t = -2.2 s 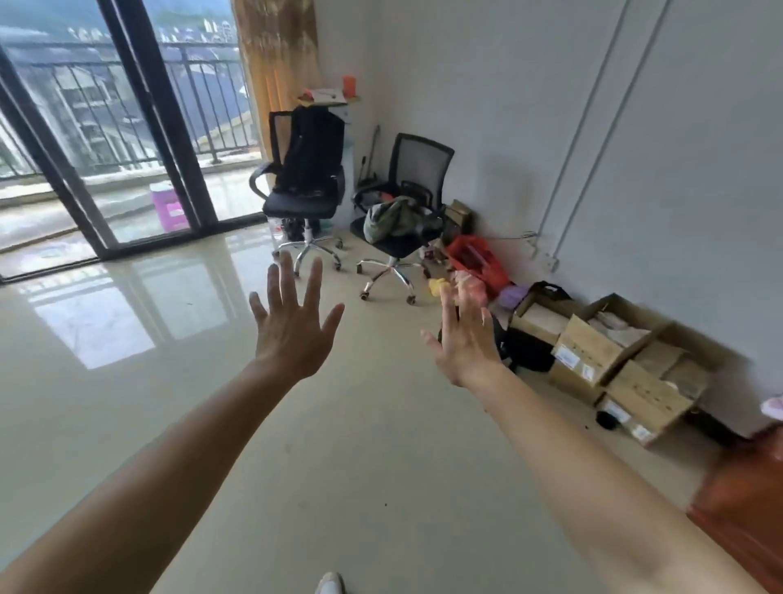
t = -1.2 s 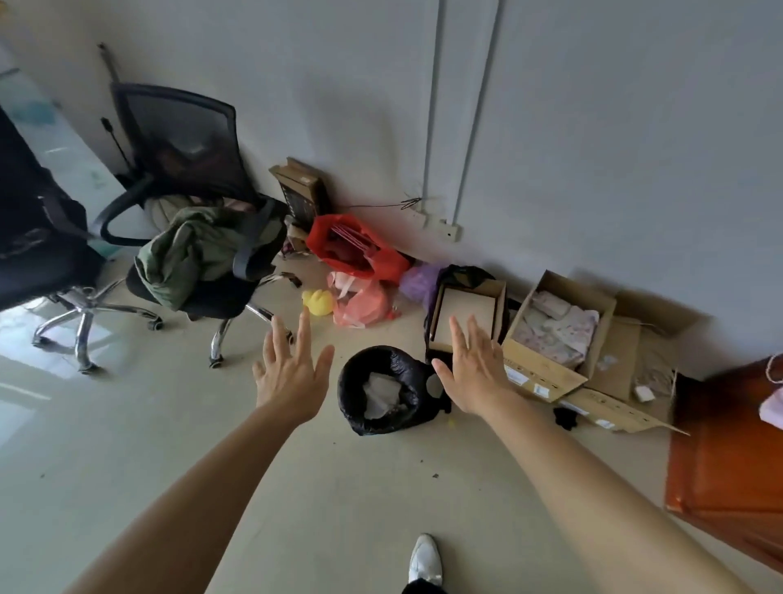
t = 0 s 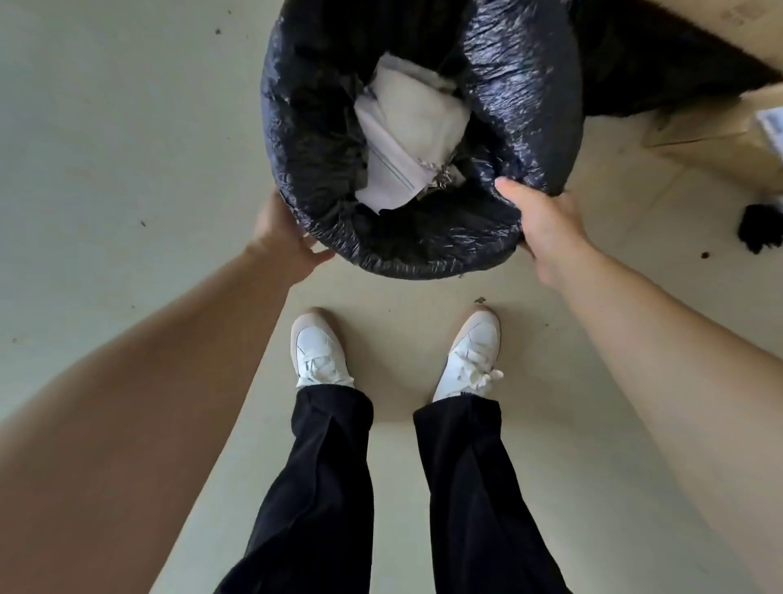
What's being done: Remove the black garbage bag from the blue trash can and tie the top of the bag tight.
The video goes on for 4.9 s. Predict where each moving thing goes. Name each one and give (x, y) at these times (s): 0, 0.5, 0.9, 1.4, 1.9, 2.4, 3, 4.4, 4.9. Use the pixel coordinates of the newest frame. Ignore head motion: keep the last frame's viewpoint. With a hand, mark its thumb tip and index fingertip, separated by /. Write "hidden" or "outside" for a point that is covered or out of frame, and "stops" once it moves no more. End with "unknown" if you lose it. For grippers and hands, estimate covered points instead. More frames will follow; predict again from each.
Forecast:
black garbage bag: (422, 141) (419, 117) (469, 134) outside hidden hidden outside (114, 314) (65, 349)
left hand: (303, 180)/(329, 189) (345, 115)/(347, 118) (376, 131)/(387, 134) unknown
right hand: (488, 183)/(505, 186) (485, 204)/(495, 214) (566, 191)/(502, 215) outside unknown

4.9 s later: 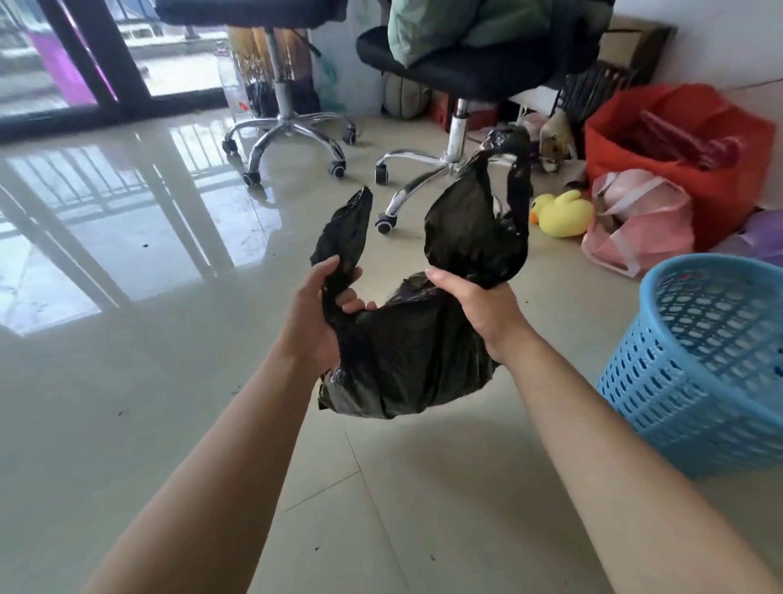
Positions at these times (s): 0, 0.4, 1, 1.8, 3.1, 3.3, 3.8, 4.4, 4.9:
black garbage bag: (410, 349) (429, 394) (418, 415) (418, 427) (399, 411) (395, 406) (402, 409) (411, 414) (424, 405)
left hand: (343, 259)/(362, 277) (374, 306)/(367, 297) (333, 279)/(347, 288) (380, 302)/(365, 342) (370, 331)/(368, 314) (368, 332)/(366, 320) (357, 314)/(358, 302) (335, 291)/(346, 319) (288, 339)/(331, 357)
right hand: (427, 273)/(432, 260) (446, 305)/(461, 331) (412, 344)/(456, 366) (424, 325)/(419, 331) (399, 346)/(401, 309) (411, 322)/(406, 320) (398, 348)/(393, 354) (438, 282)/(423, 297) (524, 327)/(514, 341)

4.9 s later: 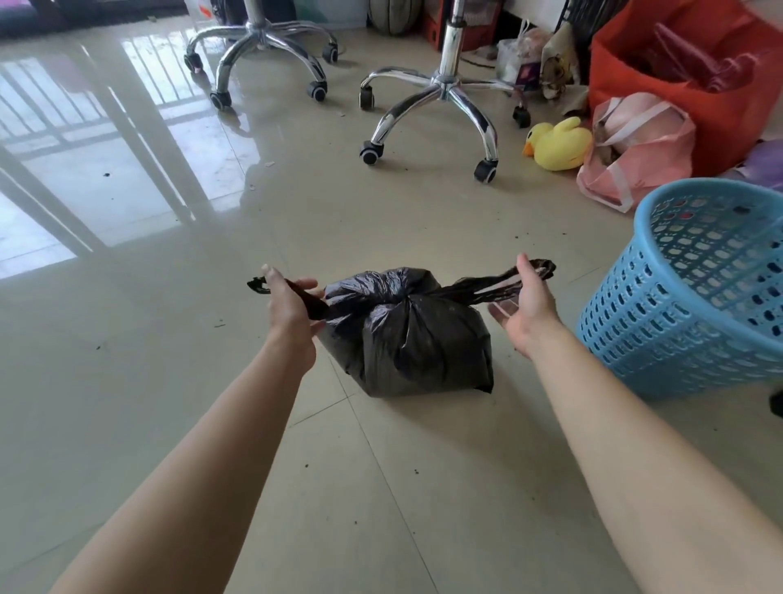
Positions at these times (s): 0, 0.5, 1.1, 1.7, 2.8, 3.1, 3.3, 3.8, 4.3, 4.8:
black garbage bag: (410, 333) (415, 333) (405, 340) (410, 354) (405, 361) (404, 359) (408, 349) (393, 333) (394, 340) (398, 354)
left hand: (267, 266)/(314, 286) (353, 273)/(355, 276) (355, 298)/(360, 313) (396, 273)/(394, 283) (380, 264)/(383, 289) (368, 267)/(388, 278) (349, 252)/(367, 265) (370, 290)/(330, 285) (365, 303)/(338, 277) (354, 285)/(351, 280)
right hand: (513, 256)/(502, 271) (441, 266)/(446, 273) (451, 286)/(441, 295) (393, 288)/(401, 297) (412, 221)/(406, 240) (426, 220)/(424, 229) (441, 205)/(442, 226) (433, 298)/(441, 283) (393, 299)/(382, 287) (385, 296)/(386, 294)

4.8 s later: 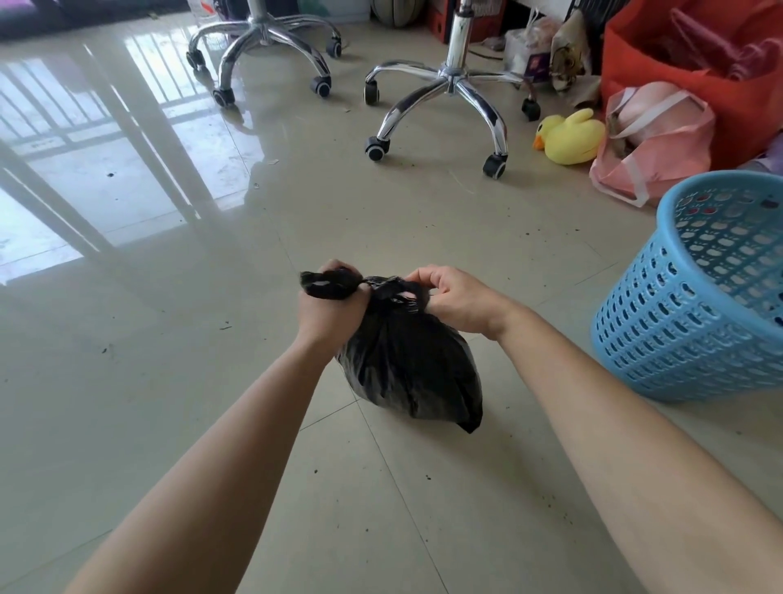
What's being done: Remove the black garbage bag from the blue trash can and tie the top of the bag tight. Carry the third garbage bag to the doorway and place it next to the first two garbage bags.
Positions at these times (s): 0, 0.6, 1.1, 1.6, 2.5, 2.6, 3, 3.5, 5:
black garbage bag: (410, 358) (403, 371) (407, 365) (405, 361) (398, 432) (403, 504) (514, 454) hidden hidden
left hand: (363, 287)/(360, 281) (377, 291)/(370, 280) (385, 283)/(379, 272) (343, 297)/(336, 300) (361, 432)/(357, 424) (358, 496)/(356, 488) (334, 331)/(366, 355) unknown
right hand: (396, 298)/(397, 296) (401, 316)/(398, 309) (398, 273)/(394, 280) (444, 317)/(451, 289) (421, 448)/(433, 423) (429, 517)/(442, 489) (629, 412)/(581, 352) unknown

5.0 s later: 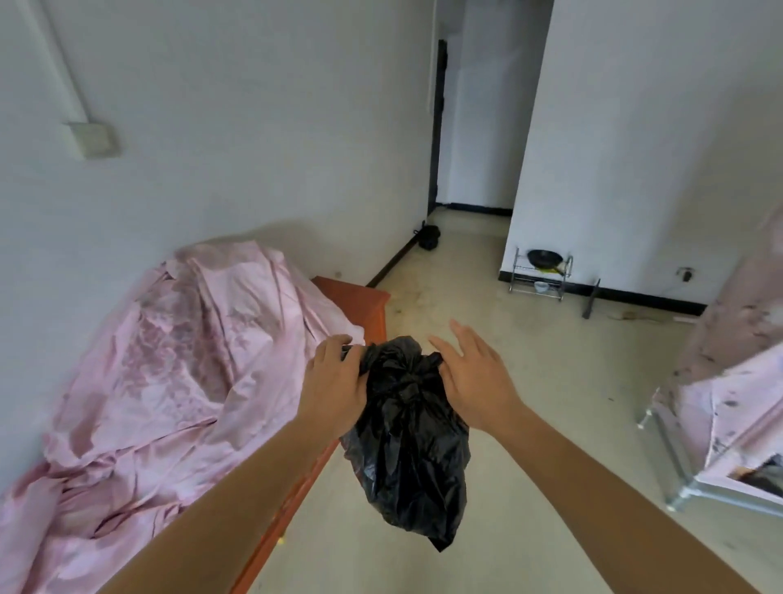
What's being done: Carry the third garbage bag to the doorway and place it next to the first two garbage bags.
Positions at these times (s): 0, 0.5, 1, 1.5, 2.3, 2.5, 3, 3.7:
black garbage bag: (407, 435) (480, 272) (497, 210) (481, 182) (466, 168) (458, 173) (446, 155) (433, 185)
left hand: (360, 372)/(360, 355) (461, 241)/(459, 235) (485, 189)/(487, 184) (469, 168)/(470, 164) (454, 161)/(455, 156) (446, 164)/(447, 159) (438, 148)/(438, 147) (429, 188)/(429, 186)
right hand: (445, 365)/(436, 338) (507, 246)/(501, 234) (513, 198)/(509, 193) (493, 168)/(490, 165) (472, 163)/(467, 155) (464, 166)/(458, 160) (452, 152)/(449, 147) (440, 186)/(436, 185)

